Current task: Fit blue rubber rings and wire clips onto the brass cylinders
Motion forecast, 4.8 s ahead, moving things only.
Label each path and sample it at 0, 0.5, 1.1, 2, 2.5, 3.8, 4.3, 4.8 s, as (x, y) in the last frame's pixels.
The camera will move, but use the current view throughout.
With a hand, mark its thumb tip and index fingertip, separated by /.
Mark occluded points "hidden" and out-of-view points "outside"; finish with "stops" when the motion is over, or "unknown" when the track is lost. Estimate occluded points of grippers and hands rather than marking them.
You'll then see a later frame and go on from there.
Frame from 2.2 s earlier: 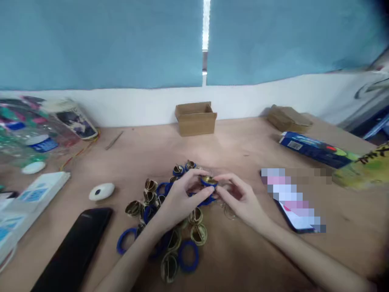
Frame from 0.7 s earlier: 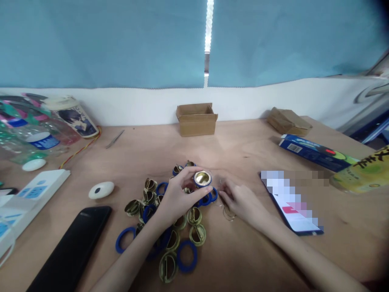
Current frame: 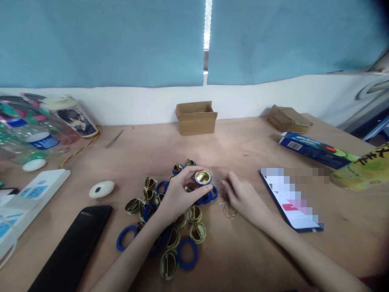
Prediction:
brass cylinder with blue ring: (203, 178) (203, 179) (204, 179) (207, 182) (208, 184) (211, 187) (213, 192) (216, 193)
thin wire clip: hidden (223, 181) (223, 172) (217, 178) (219, 180) (224, 182) (223, 182) (219, 185)
left hand: (211, 187)/(206, 172) (212, 188)/(206, 173) (212, 190)/(208, 174) (216, 194)/(210, 174) (213, 195)/(210, 173) (215, 196)/(216, 177) (219, 200)/(220, 179) (220, 203)/(220, 182)
right hand: (225, 183)/(226, 188) (225, 180)/(227, 187) (225, 172)/(226, 174) (221, 183)/(216, 179) (220, 182)/(222, 186) (225, 177)/(227, 189) (224, 175)/(230, 195) (220, 182)/(228, 197)

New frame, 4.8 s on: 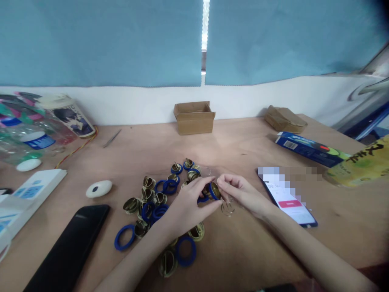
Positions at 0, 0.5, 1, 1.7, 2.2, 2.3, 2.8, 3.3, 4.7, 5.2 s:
brass cylinder with blue ring: (213, 191) (210, 190) (210, 192) (215, 192) (216, 193) (214, 192) (206, 184) (209, 187) (207, 189) (203, 180)
left hand: (218, 201)/(218, 180) (216, 198)/(216, 182) (209, 198)/(218, 188) (209, 196)/(219, 196) (211, 197)/(219, 196) (211, 197)/(218, 196) (211, 190)/(204, 178) (206, 193)/(209, 180) (215, 193)/(208, 189) (207, 186)/(204, 173)
right hand: (218, 180)/(225, 195) (213, 188)/(220, 193) (214, 202)/(217, 204) (217, 200)/(221, 209) (217, 201)/(221, 212) (216, 201)/(220, 211) (220, 189)/(222, 188) (217, 197)/(215, 195) (228, 169)/(228, 178) (225, 172)/(226, 181)

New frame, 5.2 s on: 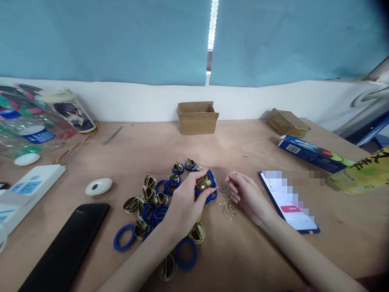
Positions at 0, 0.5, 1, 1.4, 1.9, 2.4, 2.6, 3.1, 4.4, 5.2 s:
brass cylinder with blue ring: (205, 182) (204, 183) (207, 181) (210, 183) (214, 190) (215, 192) (215, 192) (211, 189) (214, 191) (214, 191)
left hand: (209, 187)/(207, 174) (210, 188)/(205, 171) (210, 189)/(207, 172) (212, 191)/(210, 175) (216, 197)/(215, 180) (215, 200)/(217, 182) (216, 202)/(217, 182) (213, 197)/(213, 178) (216, 198)/(216, 182) (217, 197)/(217, 182)
right hand: (228, 174)/(228, 183) (226, 175)/(225, 185) (226, 175)/(226, 185) (220, 181)/(217, 184) (217, 195)/(214, 196) (217, 204)/(215, 203) (217, 202)/(209, 193) (222, 188)/(215, 185) (221, 185)/(217, 184) (220, 189)/(216, 185)

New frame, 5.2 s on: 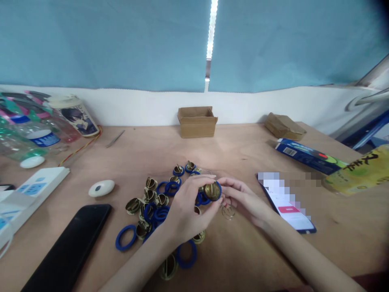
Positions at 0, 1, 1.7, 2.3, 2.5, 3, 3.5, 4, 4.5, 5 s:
brass cylinder with blue ring: (213, 191) (214, 189) (245, 171) (241, 175) stops
brass cylinder: hidden hidden hidden hidden hidden (195, 185) (197, 186) (199, 185) (200, 181) (196, 174)
blue rubber ring: hidden hidden (211, 194) (211, 194) (211, 194) (211, 194) (211, 194) (212, 193) (212, 194) (217, 187)
left hand: (216, 198)/(215, 182) (212, 196)/(214, 182) (207, 192)/(215, 189) (207, 191)/(213, 191) (207, 191)/(213, 191) (196, 184)/(199, 179) (200, 185)/(197, 182) (203, 187)/(201, 183) (197, 177)/(199, 177) (194, 169)/(197, 170)
right hand: (218, 190)/(215, 186) (220, 186)/(223, 193) (248, 167)/(250, 172) (246, 172)/(245, 176) (245, 172)/(245, 176) (238, 174)/(237, 177) (216, 192)/(216, 196) (209, 200)/(213, 201) (216, 198)/(218, 198) (220, 185)/(221, 187)

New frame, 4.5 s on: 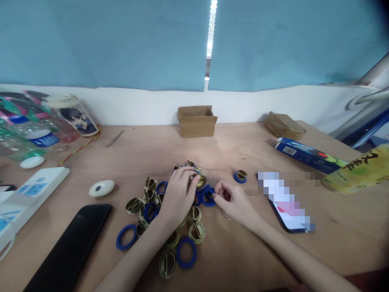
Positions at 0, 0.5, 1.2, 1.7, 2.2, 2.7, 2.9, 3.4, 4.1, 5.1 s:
brass cylinder: (200, 181) (196, 174) (202, 185) (206, 188) (210, 185) (209, 186) (209, 186) (211, 185) (213, 189) (214, 193)
blue rubber ring: (211, 194) (216, 187) (213, 187) (211, 190) (210, 184) (209, 183) (208, 183) (211, 183) (212, 187) (213, 191)
left hand: (196, 177)/(199, 177) (194, 169)/(197, 169) (202, 182)/(208, 171) (208, 193)/(210, 168) (207, 184)/(206, 166) (210, 183)/(214, 173) (209, 182)/(215, 173) (209, 183)/(214, 178) (209, 187)/(217, 183) (209, 188)/(215, 189)
right hand: (215, 197)/(217, 198) (220, 184)/(220, 187) (218, 185)/(217, 188) (217, 187)/(217, 191) (215, 185)/(220, 190) (215, 185)/(217, 191) (215, 185)/(216, 190) (217, 181)/(219, 192) (218, 182)/(218, 193) (218, 187)/(217, 197)

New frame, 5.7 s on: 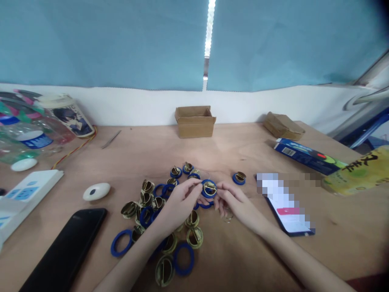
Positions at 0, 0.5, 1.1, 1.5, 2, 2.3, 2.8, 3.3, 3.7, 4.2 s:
brass cylinder: (209, 189) (212, 186) (211, 183) (209, 187) (200, 178) (193, 174) (197, 178) (199, 180) (202, 182) (204, 184)
blue rubber ring: (208, 189) (211, 186) (211, 183) (209, 184) (201, 179) (194, 174) (198, 180) (199, 181) (202, 183) (204, 185)
thin wire clip: hidden hidden hidden hidden hidden hidden hidden (219, 194) (219, 191) (220, 185)
left hand: (205, 185)/(210, 187) (211, 191)/(214, 183) (209, 189)/(210, 181) (208, 188)/(210, 179) (206, 187)/(201, 172) (202, 182)/(191, 167) (206, 187)/(198, 172) (206, 188)/(199, 173) (208, 191)/(203, 176) (210, 195)/(203, 176)
right hand: (215, 191)/(214, 197) (217, 189)/(219, 197) (217, 185)/(217, 189) (216, 188)/(216, 185) (224, 182)/(223, 179) (223, 189)/(221, 189) (221, 198)/(221, 197) (220, 197)/(221, 198) (220, 194)/(223, 200) (224, 181)/(227, 187)

